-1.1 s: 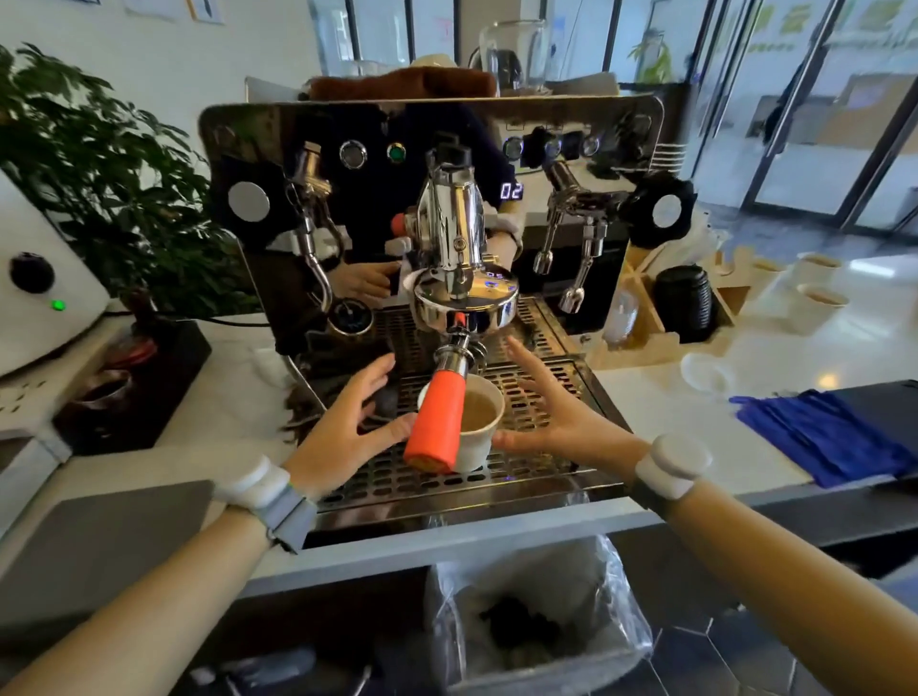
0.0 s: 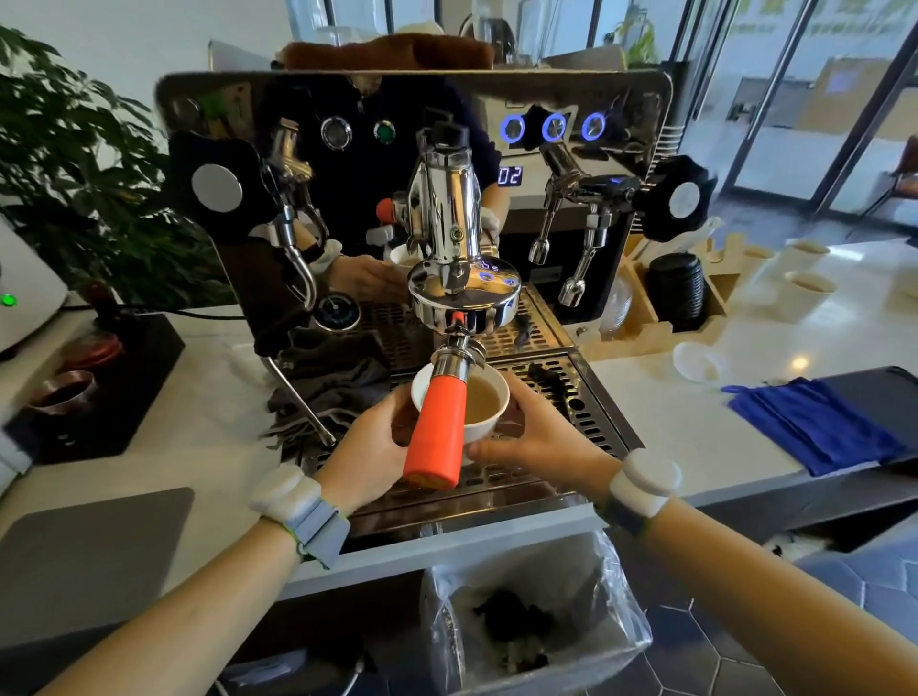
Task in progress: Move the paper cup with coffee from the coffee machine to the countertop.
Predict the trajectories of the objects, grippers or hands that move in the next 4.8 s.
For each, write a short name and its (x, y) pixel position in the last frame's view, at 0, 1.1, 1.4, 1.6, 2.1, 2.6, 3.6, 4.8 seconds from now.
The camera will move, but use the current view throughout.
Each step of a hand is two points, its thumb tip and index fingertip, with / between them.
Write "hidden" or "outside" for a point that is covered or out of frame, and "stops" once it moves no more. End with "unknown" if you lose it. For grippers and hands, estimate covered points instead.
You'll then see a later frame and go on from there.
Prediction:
white paper cup with coffee: (470, 409) (645, 473) (800, 474) (909, 469) outside outside outside (883, 288)
left hand: (454, 435)/(445, 392) (643, 535)/(607, 431) (804, 536)/(761, 444) (906, 518)/(859, 434) outside outside outside (897, 305)/(857, 286)
right hand: (462, 451)/(466, 378) (634, 519)/(650, 438) (791, 521)/(798, 436) (887, 509)/(914, 430) outside outside outside (892, 311)/(875, 285)

